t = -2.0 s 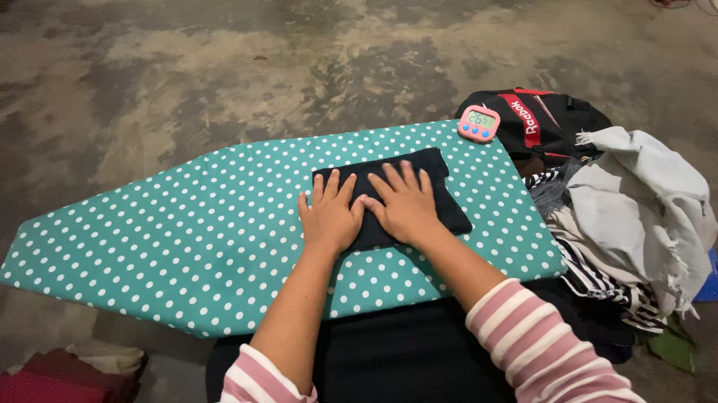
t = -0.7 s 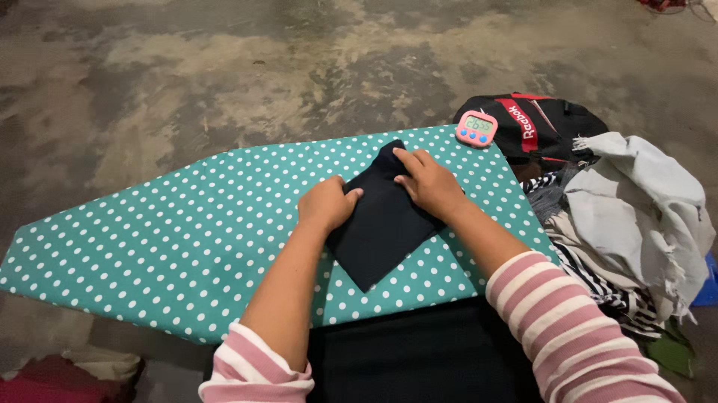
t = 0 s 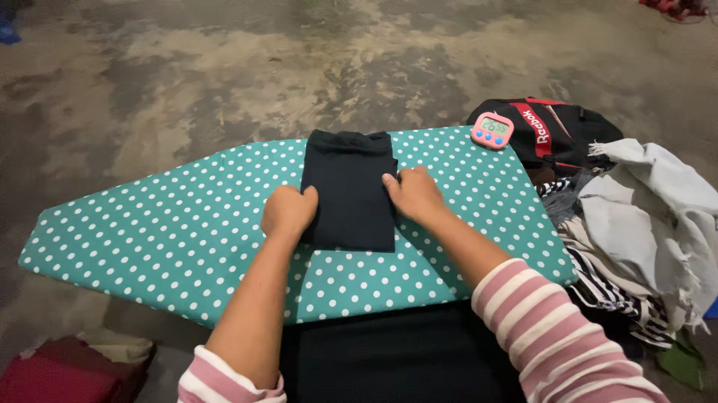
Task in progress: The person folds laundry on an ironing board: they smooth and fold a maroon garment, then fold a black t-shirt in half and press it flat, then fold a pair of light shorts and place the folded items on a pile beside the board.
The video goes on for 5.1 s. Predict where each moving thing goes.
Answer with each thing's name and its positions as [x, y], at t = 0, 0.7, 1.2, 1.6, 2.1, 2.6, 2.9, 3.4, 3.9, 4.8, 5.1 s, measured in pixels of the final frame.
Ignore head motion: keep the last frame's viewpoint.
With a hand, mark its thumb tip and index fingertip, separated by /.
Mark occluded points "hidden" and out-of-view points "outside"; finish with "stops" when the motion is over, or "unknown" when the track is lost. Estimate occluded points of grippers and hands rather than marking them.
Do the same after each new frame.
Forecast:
folded black t-shirt: [349, 191] [336, 202] [281, 208] [194, 238] [101, 290] [25, 368] [30, 393] [51, 393] stops
left hand: [311, 192]/[303, 205] [309, 199]/[308, 195] [239, 203]/[242, 196] [139, 246]/[137, 229] [17, 323]/[14, 304] outside outside outside [32, 350]/outside [250, 211]/[227, 189] [302, 199]/[285, 177]
right hand: [385, 178]/[401, 183] [361, 184]/[370, 169] [304, 187]/[309, 166] [216, 222]/[208, 194] [120, 271]/[100, 250] [40, 350]/[2, 332] [49, 362]/[6, 347] [75, 376]/[51, 347] [64, 329]/[43, 301] [267, 208]/[263, 183] [319, 197]/[318, 173]

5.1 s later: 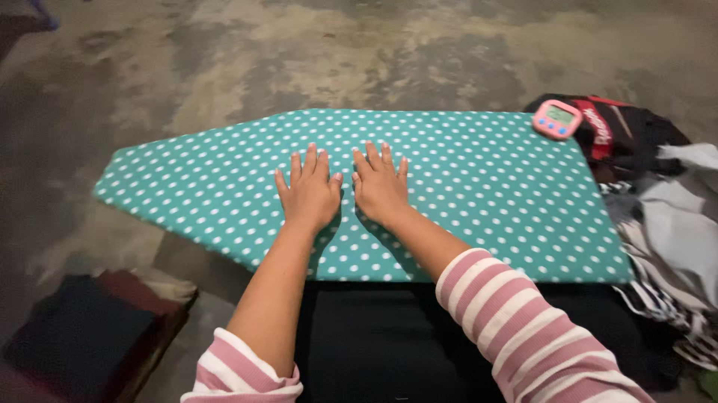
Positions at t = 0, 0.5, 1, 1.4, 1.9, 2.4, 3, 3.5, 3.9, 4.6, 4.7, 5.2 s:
light grey frayed shorts: [687, 215] [687, 215] [687, 215] [687, 215] outside outside [600, 119] [442, 118] [424, 139] [415, 136] [408, 139] [407, 136]
left hand: [338, 177]/[323, 153] [439, 173]/[428, 148] [527, 185]/[521, 159] [594, 203]/[591, 173] [607, 213]/[607, 182] [608, 226]/[640, 148] [507, 136]/[500, 105] [432, 119]/[426, 88] [402, 188]/[409, 155] [377, 175]/[372, 163] [371, 173]/[367, 163] [380, 179]/[372, 165]
right hand: [355, 177]/[356, 153] [451, 171]/[461, 149] [539, 186]/[554, 165] [626, 207]/[671, 183] outside outside [598, 105]/[592, 91] [483, 125]/[499, 99] [430, 186]/[426, 164] [447, 151]/[447, 148] [437, 157]/[444, 149] [418, 164]/[429, 131]

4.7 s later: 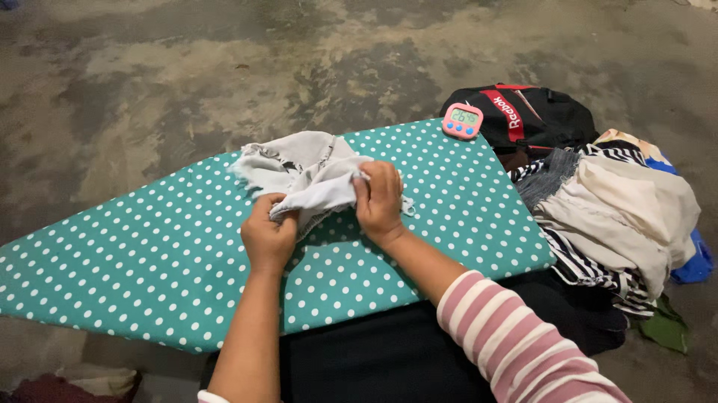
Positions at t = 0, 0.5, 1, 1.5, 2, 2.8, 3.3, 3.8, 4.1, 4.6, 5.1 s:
light grey frayed shorts: [307, 175] [308, 172] [312, 174] [323, 193] [321, 204] [317, 209] [314, 206] [310, 212] [296, 202] [304, 198] [319, 176]
left hand: [292, 209]/[286, 199] [303, 213]/[290, 200] [283, 215]/[272, 193] [288, 218]/[265, 179] [286, 221]/[298, 198] [290, 206]/[297, 206] [279, 200]/[281, 185] [292, 207]/[274, 196] [261, 181]/[246, 186] [299, 192]/[281, 182] [304, 213]/[297, 202]
right hand: [352, 181]/[357, 172] [337, 190]/[338, 158] [368, 160]/[373, 143] [379, 184]/[353, 170] [366, 184]/[348, 173] [358, 203]/[353, 205] [349, 189]/[351, 184] [336, 211]/[321, 177] [322, 224]/[312, 186] [320, 213]/[323, 170] [352, 174]/[355, 169]

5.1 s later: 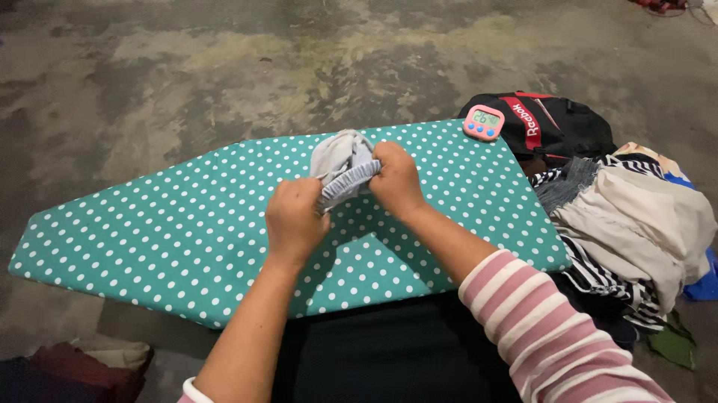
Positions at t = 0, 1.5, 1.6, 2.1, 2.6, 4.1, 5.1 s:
light grey frayed shorts: [341, 168] [328, 204] [329, 204] [339, 181] [336, 189] [338, 181] [339, 183]
left hand: [324, 204]/[318, 192] [280, 171]/[289, 177] [280, 172]/[289, 178] [314, 187]/[308, 175] [318, 201]/[314, 174] [312, 200]/[307, 173] [316, 166]/[311, 162]
right hand: [372, 168]/[375, 163] [352, 186]/[357, 175] [354, 183]/[357, 178] [373, 159]/[376, 162] [344, 169]/[340, 158] [350, 178]/[350, 167] [344, 185]/[342, 173]

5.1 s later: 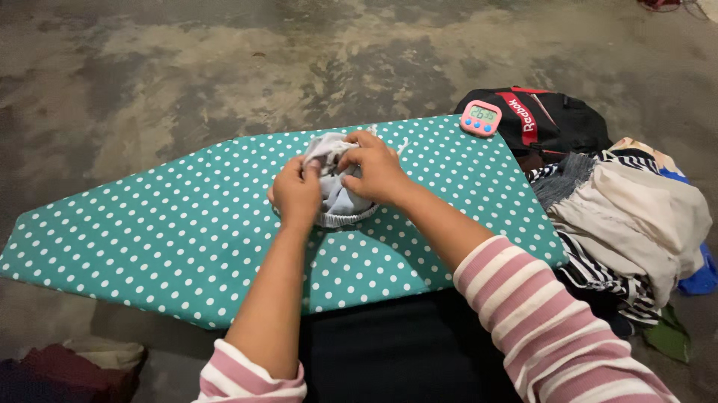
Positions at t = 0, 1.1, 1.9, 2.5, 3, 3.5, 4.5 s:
light grey frayed shorts: [339, 179] [346, 159] [332, 155] [322, 150] [346, 154] [339, 157] [341, 160]
left hand: [315, 162]/[310, 158] [322, 197]/[291, 161] [287, 154]/[261, 135] [340, 205]/[335, 178] [290, 188]/[294, 187] [256, 192]/[262, 188] [282, 189]/[282, 179]
right hand: [343, 180]/[342, 169] [380, 102]/[383, 104] [399, 114]/[404, 107] [352, 160]/[344, 155] [406, 114]/[407, 110] [418, 120]/[420, 117] [380, 146]/[381, 145]

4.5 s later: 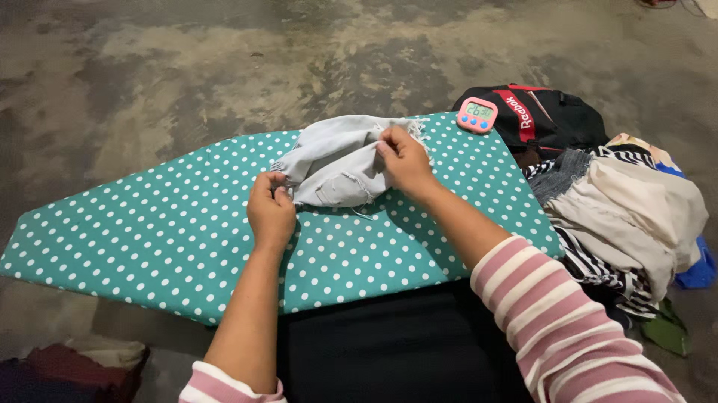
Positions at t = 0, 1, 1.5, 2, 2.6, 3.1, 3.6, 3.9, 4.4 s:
light grey frayed shorts: [340, 160] [351, 151] [360, 169] [369, 145] [340, 153] [339, 203] [336, 198] [335, 184] [334, 123]
left hand: [281, 189]/[281, 180] [306, 153]/[311, 123] [328, 169]/[331, 131] [321, 191]/[312, 161] [281, 97]/[273, 108] [322, 136]/[314, 137] [297, 149]/[274, 141] [265, 131]/[256, 109] [244, 104]/[247, 87]
right hand: [378, 146]/[379, 145] [356, 136]/[359, 108] [343, 144]/[330, 117] [369, 96]/[367, 86] [406, 58]/[404, 49] [375, 142]/[343, 120] [391, 132]/[387, 121] [395, 107]/[395, 81] [408, 68]/[411, 56]

